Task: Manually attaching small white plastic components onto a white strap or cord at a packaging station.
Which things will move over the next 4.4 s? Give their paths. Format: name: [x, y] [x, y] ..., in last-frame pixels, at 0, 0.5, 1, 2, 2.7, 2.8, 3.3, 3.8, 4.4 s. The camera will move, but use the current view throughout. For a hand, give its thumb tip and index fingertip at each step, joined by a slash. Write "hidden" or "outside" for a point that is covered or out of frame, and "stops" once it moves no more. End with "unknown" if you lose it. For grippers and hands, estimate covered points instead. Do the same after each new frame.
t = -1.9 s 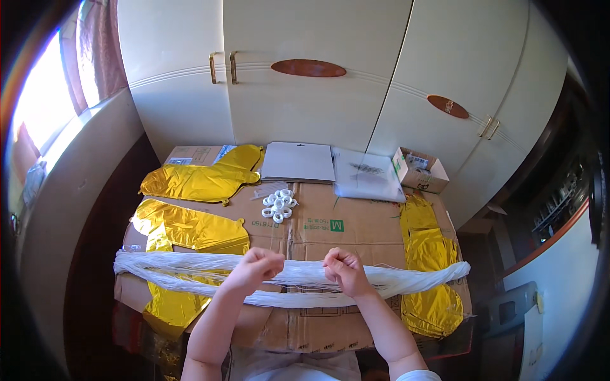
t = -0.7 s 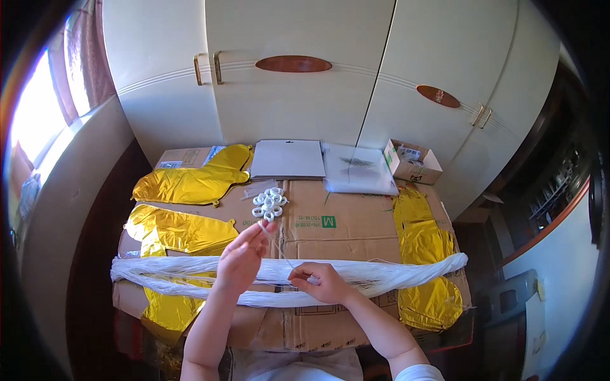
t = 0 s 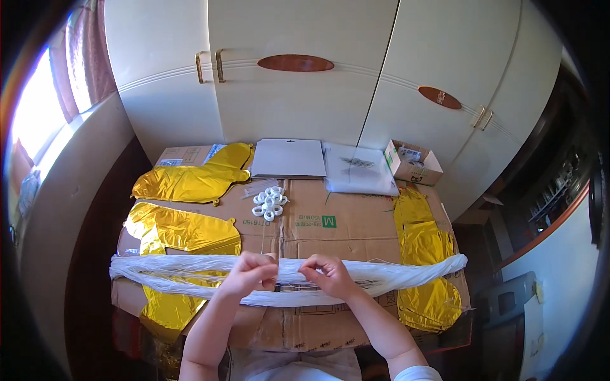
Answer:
white string wound into a small coil: [274, 278] [275, 240] [287, 243] [288, 276] [299, 273] [298, 277] [296, 266] [294, 267] [298, 271]
left hand: [274, 268]/[274, 279] [268, 241]/[278, 253] [280, 254]/[286, 253] [280, 278]/[290, 279] [292, 274]/[297, 273] [292, 281]/[299, 281] [288, 270]/[297, 270] [289, 272]/[298, 270] [293, 275]/[299, 276]

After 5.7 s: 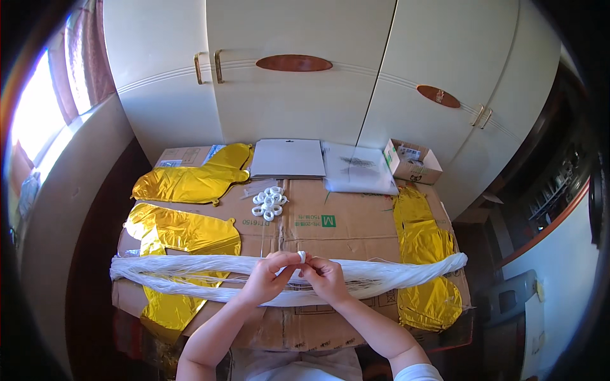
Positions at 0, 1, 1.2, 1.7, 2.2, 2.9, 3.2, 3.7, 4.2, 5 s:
white string wound into a small coil: [301, 257] [296, 260] [298, 264] [297, 275] [293, 273] [274, 188] [272, 192] hidden hidden hidden
left hand: [293, 266]/[301, 256] [295, 266]/[300, 265] [297, 273]/[300, 271] [295, 281]/[298, 277] [295, 277]/[286, 261] [261, 229]/[254, 228] [260, 231]/[255, 230] [261, 232]/[258, 232] [274, 259]/[275, 253] [278, 265]/[278, 260]
right hand: [302, 266]/[297, 265] [307, 268]/[299, 259] [306, 269]/[299, 259] [300, 273]/[302, 271] [298, 275]/[295, 268] [281, 190]/[282, 187] [276, 194]/[276, 194] [287, 204]/[281, 202] [290, 261]/[292, 257] [290, 265]/[294, 263]

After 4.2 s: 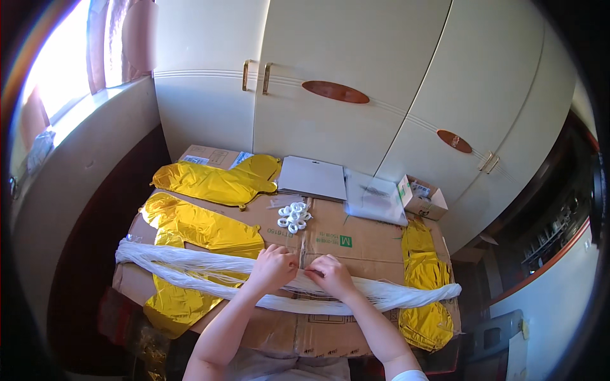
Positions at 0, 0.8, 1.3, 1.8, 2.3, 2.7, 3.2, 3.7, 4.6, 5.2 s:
white string wound into a small coil: hidden [302, 273] [309, 270] [315, 271] [311, 274] [305, 250] [296, 266] [299, 262] [300, 232] [302, 246]
left hand: [294, 269]/[295, 263] [296, 275]/[296, 270] [305, 275]/[303, 271] [312, 275]/[309, 271] [301, 271]/[306, 274] [295, 249]/[297, 233] [291, 253]/[290, 269] [303, 260]/[296, 274] [305, 254]/[302, 233] [303, 259]/[304, 250]
right hand: [308, 272]/[309, 269] [308, 277]/[312, 275] [313, 270]/[317, 268] [313, 278]/[314, 271] [312, 287]/[316, 285] [324, 277]/[326, 278] [315, 275]/[321, 274] stops

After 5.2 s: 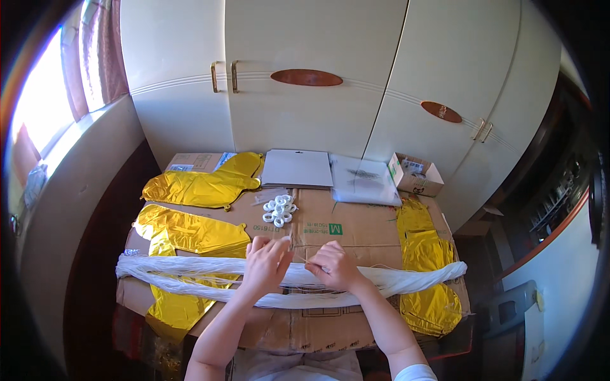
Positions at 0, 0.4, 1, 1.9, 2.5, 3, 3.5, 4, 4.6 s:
white string wound into a small coil: [287, 240] [269, 227] [276, 225] [281, 230] [285, 254] [269, 252] [296, 266] [300, 270] [302, 265]
left hand: [288, 253]/[289, 244] [269, 245]/[277, 237] [278, 246]/[280, 234] [278, 239]/[286, 234] [287, 252]/[285, 253] [250, 253]/[270, 247] [294, 266]/[297, 268] [296, 270]/[303, 269] [294, 267]/[303, 268]
right hand: [307, 267]/[312, 265] [307, 268]/[314, 267] [310, 270]/[313, 269] [310, 272]/[310, 270] [316, 269]/[312, 269] [316, 259]/[313, 263] [319, 256]/[316, 256] [311, 260]/[311, 259] [305, 266]/[305, 262]

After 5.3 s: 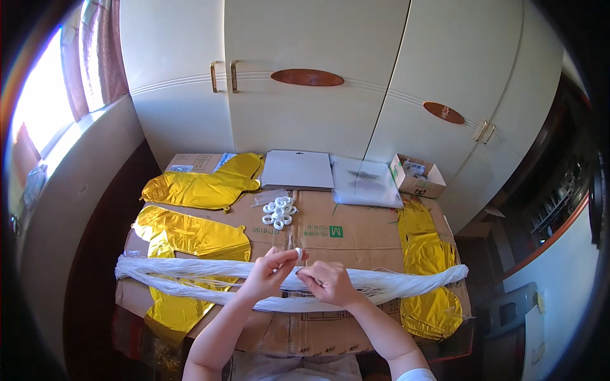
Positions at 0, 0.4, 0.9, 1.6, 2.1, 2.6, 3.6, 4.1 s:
white string wound into a small coil: [298, 254] [305, 270] [297, 256] [300, 258] [301, 267] [302, 268] [285, 205] [279, 203]
left hand: [293, 262]/[300, 254] [299, 274]/[303, 274] [293, 262]/[300, 254] [298, 265]/[303, 262] [298, 270]/[304, 268] [299, 270]/[300, 266] [252, 230]/[248, 226] [261, 233]/[263, 232]
right hand: [304, 276]/[303, 274] [308, 266]/[307, 261] [304, 269]/[300, 263] [313, 272]/[307, 264] [308, 267]/[301, 258] [305, 270]/[301, 266] [285, 205]/[284, 204] [278, 206]/[280, 205]

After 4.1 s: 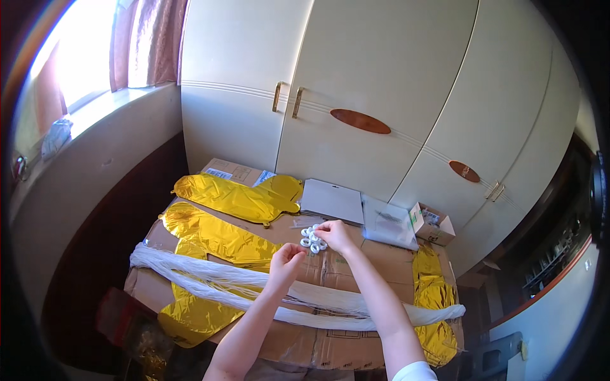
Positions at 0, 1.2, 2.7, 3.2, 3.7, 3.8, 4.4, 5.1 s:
white string strand: hidden hidden [353, 291] [325, 272] [324, 276] [327, 270] [338, 261] [348, 267]
left hand: [303, 253]/[304, 252] [310, 258]/[310, 258] [338, 298]/[335, 295] [334, 283]/[330, 281] [309, 264]/[307, 271] [295, 256]/[300, 263] [302, 253]/[298, 242] [304, 258]/[303, 263]
right hand: [314, 232]/[316, 231] [342, 283]/[339, 280] [369, 293]/[368, 287] [329, 290]/[315, 280] [343, 293]/[343, 293] [354, 285]/[356, 287] [377, 276]/[374, 280] [387, 265]/[383, 266]

